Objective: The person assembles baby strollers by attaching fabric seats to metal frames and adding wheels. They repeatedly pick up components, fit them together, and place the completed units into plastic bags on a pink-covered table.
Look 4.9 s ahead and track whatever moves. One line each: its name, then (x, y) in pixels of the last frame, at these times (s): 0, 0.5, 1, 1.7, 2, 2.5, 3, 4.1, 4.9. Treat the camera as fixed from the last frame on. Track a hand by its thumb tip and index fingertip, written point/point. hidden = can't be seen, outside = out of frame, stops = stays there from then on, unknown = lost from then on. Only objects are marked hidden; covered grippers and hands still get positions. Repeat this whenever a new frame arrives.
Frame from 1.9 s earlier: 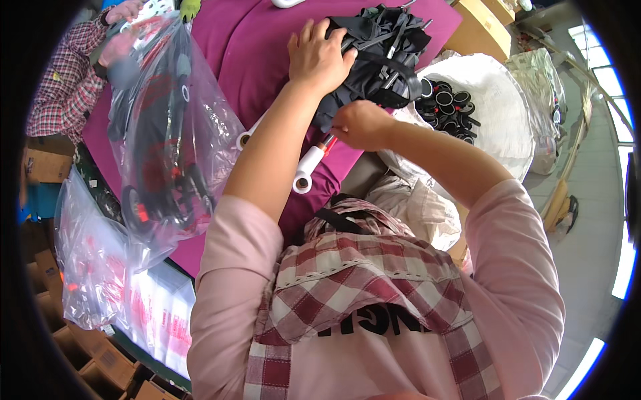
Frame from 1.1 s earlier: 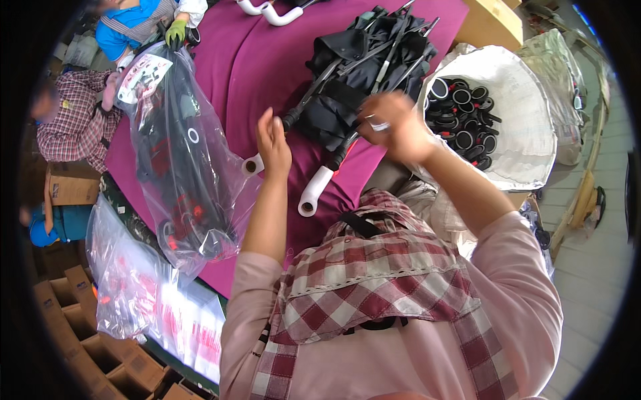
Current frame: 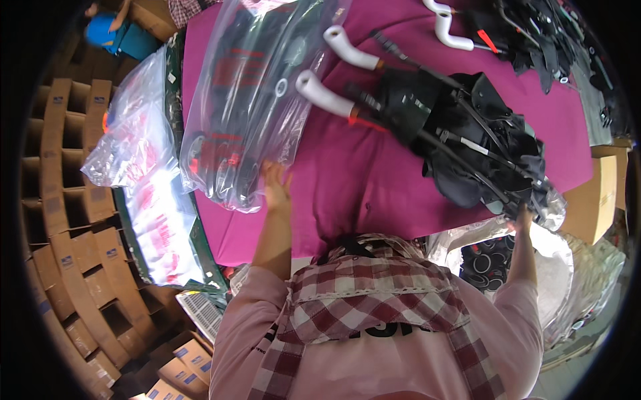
black folded stroller frame with white handles: (466, 135) (416, 98) (387, 105) stops
gray-green fabric canopy with tag: hidden hidden hidden (234, 304) (234, 304) (222, 310) (190, 321) (250, 173) (252, 219)
left hand: (270, 163)/(272, 159) (252, 161)/(263, 156) (314, 197)/(321, 188) (274, 311)/(274, 306) (249, 304)/(242, 302) (228, 299)/(223, 297) (175, 352)/(172, 348) (211, 232)/(216, 223) (200, 272)/(187, 262)
right hand: (520, 199)/(514, 205) (377, 158)/(386, 175) (325, 187)/(330, 179) (216, 278)/(214, 275) (208, 275)/(195, 269) (206, 274)/(195, 268) (204, 307)/(180, 298) (281, 263)/(269, 258) (249, 182)/(240, 166)

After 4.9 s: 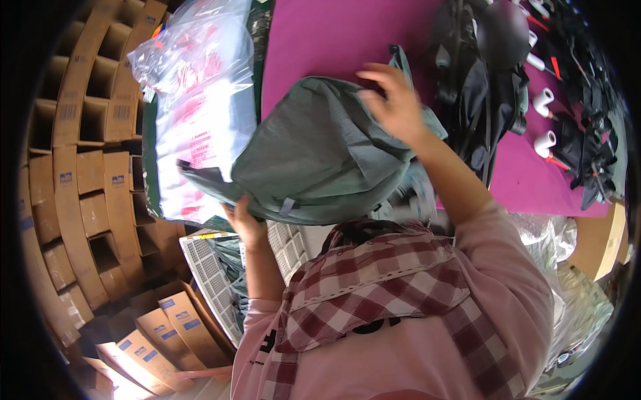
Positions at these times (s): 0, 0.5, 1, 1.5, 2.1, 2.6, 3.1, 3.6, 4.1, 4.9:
gray-green fabric canopy with tag: (320, 155) (333, 114) (407, 138) (486, 98) (491, 52) (469, 14) outside outside outside outside
left hand: (248, 196)/(230, 183) (227, 159)/(235, 145) (289, 115)/(286, 105) (390, 87)/(366, 76) (442, 40)/(409, 13) outside outside outside (526, 162)/(534, 157) (522, 258)/(528, 259)
right hand: (369, 94)/(368, 75) (430, 54)/(419, 42) (535, 100)/(548, 84) (548, 103)/(550, 94) (540, 68)/(536, 57) (501, 27)/(498, 12) outside (501, 147)/(503, 141) (503, 274)/(505, 275) (578, 258)/(578, 251)

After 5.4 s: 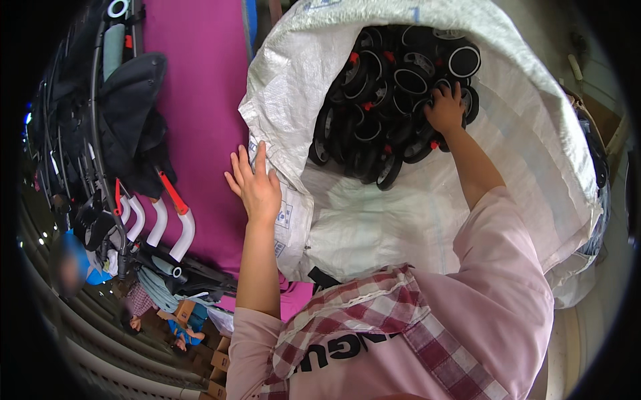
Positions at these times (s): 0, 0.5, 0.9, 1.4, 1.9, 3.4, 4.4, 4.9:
black double wheel with red brake: hidden (441, 106) (386, 176) (273, 330) (259, 284) (254, 300) stops
black double wheel with red brake: (459, 105) (462, 103) (394, 125) (278, 274) (233, 284) (253, 312) stops
clear plastic bag with red print: hidden hidden hidden (260, 376) (260, 376) (278, 366) (253, 363) (261, 387)
left hand: (271, 171)/(262, 145) (280, 199)/(263, 175) (305, 245)/(287, 233) (268, 316)/(255, 319) (270, 285)/(262, 281) (285, 312)/(284, 317) (264, 312)/(263, 312) (288, 344)/(285, 348)
right hand: (430, 105)/(434, 90) (433, 107)/(446, 88) (398, 154)/(401, 122) (256, 293)/(249, 274) (258, 296)/(245, 291) (257, 316)/(243, 317) (250, 321)/(243, 321) (266, 314)/(257, 310)

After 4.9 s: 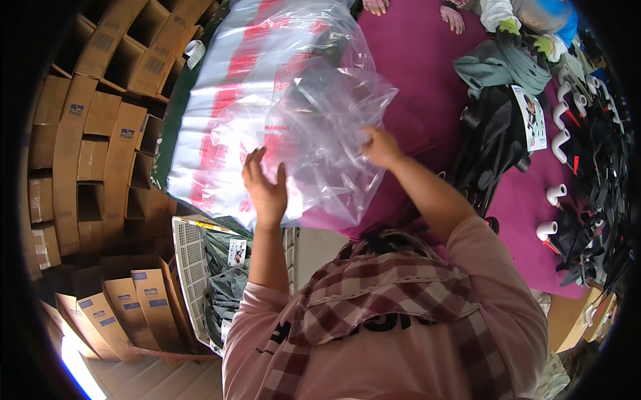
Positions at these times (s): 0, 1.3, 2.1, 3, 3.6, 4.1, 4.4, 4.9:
clear plastic bag with red print: (311, 140) (357, 204) (344, 216) (197, 243) (283, 244) (293, 242) (305, 225) (320, 213)
left hand: (281, 166)/(265, 150) (328, 212)/(313, 191) (380, 255)/(388, 246) (242, 264)/(238, 260) (263, 251)/(231, 226) (262, 282)/(236, 267) (249, 250)/(213, 221) (261, 240)/(234, 215)
right hand: (360, 145)/(367, 125) (340, 200)/(331, 169) (450, 117)/(444, 103) (298, 143)/(285, 120) (343, 236)/(344, 212) (254, 199)/(254, 174) (315, 268)/(334, 259) (364, 253)/(369, 244)

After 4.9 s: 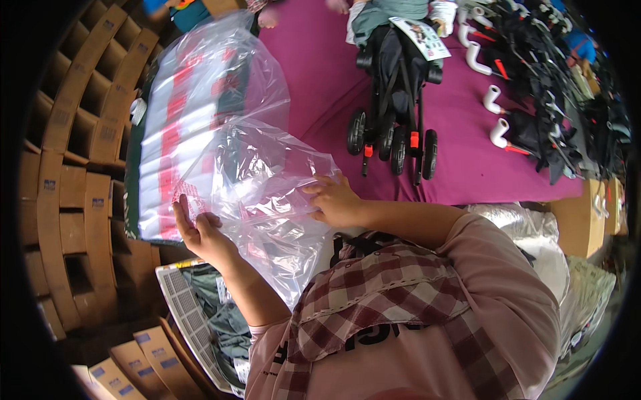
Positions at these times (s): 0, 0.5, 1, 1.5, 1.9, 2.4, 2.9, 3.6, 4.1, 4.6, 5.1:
clear plastic bag with red print: (265, 200) (304, 211) (358, 162) (345, 120) (345, 120) (325, 90) (336, 64) stops
black folded stroller frame with white handles: (546, 143) (546, 143) (546, 143) (546, 143) (546, 143) (546, 143) (546, 143) (546, 141) (547, 153) (509, 151) (510, 147)
left hand: (203, 215)/(178, 199) (287, 178)/(268, 156) (342, 54)/(328, 48) (383, 21)/(358, 6) (349, 75)/(341, 55) (270, 191)/(263, 172) (361, 89)/(367, 77) (405, 130)/(407, 116) (346, 132)/(350, 122) (404, 115)/(411, 102) (486, 142)/(498, 123)
right hand: (315, 219)/(317, 211) (382, 226)/(381, 222) (437, 129)/(433, 124) (441, 74)/(441, 71) (424, 98)/(404, 114) (390, 52)/(388, 63) (466, 192)/(462, 197) (474, 121)/(474, 122) (512, 175)/(506, 179) (399, 157)/(406, 158) (438, 190)/(445, 194)

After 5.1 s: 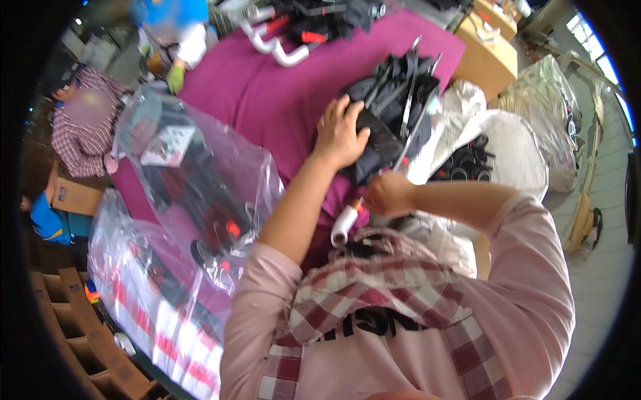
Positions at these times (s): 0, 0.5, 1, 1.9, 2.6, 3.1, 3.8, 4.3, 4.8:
black folded stroller frame with white handles: (391, 115) (392, 112) (392, 111) (389, 111) (384, 115) (390, 128) (355, 122) (307, 140) (255, 129)
left hand: (367, 130)/(362, 103) (358, 156)/(353, 131) (338, 140)/(339, 115) (325, 137)/(314, 119) (309, 198)/(295, 194) (295, 225)/(281, 232) (248, 219)/(255, 212) (273, 197)/(276, 193) (282, 235)/(283, 229)
right hand: (368, 207)/(376, 202) (359, 231)/(360, 229) (348, 209)/(352, 205) (333, 202)/(337, 199) (433, 101)/(441, 92) (439, 96)/(443, 98) (438, 107)/(442, 113) (367, 180)/(368, 177) (301, 155)/(304, 161)

